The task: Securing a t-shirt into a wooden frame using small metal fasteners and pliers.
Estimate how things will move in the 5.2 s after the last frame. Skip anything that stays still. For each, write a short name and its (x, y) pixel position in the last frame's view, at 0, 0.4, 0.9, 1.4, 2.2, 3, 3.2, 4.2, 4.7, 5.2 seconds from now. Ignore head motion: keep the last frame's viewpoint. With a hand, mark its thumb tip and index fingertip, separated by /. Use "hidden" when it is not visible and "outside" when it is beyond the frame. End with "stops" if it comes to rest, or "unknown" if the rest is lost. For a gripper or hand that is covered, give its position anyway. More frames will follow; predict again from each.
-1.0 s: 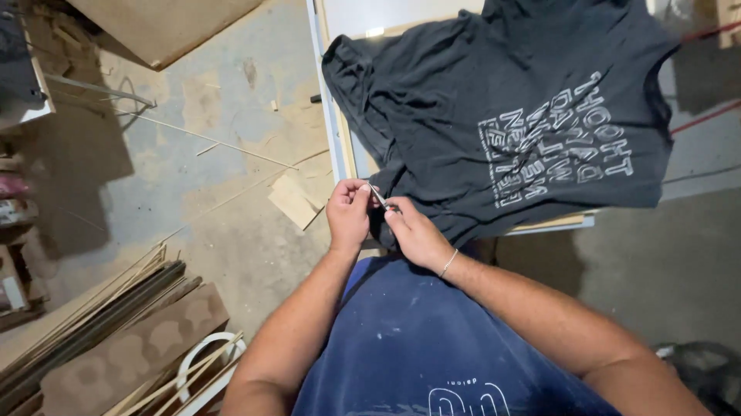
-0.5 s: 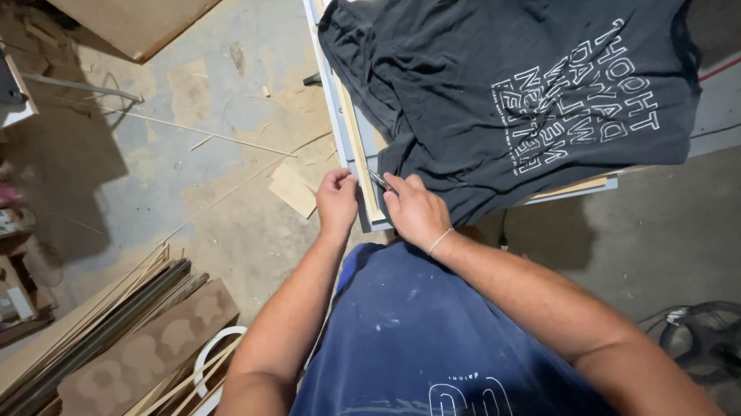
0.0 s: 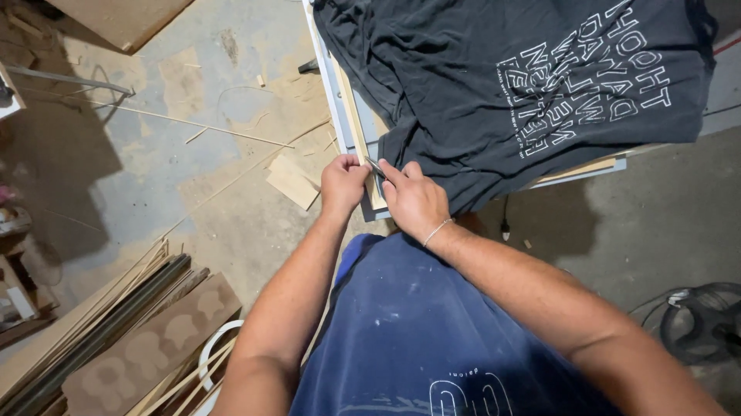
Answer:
right hand: (387, 185)/(383, 169) (387, 186)/(384, 170) (391, 192)/(391, 169) (395, 186)/(398, 170) (392, 190)/(391, 180) (392, 192)/(391, 174) (392, 192)/(390, 174) (392, 191)/(391, 171) (393, 192)/(391, 174) (394, 194)/(391, 177)

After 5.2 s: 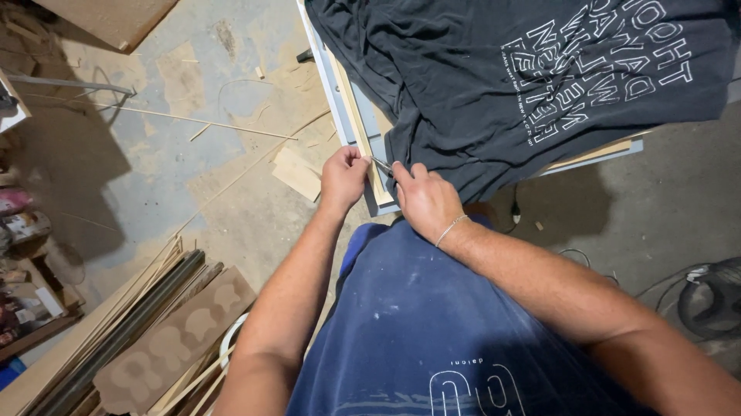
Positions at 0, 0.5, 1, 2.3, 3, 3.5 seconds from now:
right hand: (399, 188)/(396, 171) (401, 187)/(394, 170) (407, 188)/(396, 170) (404, 187)/(396, 168) (408, 181)/(401, 162) (412, 181)/(406, 162)

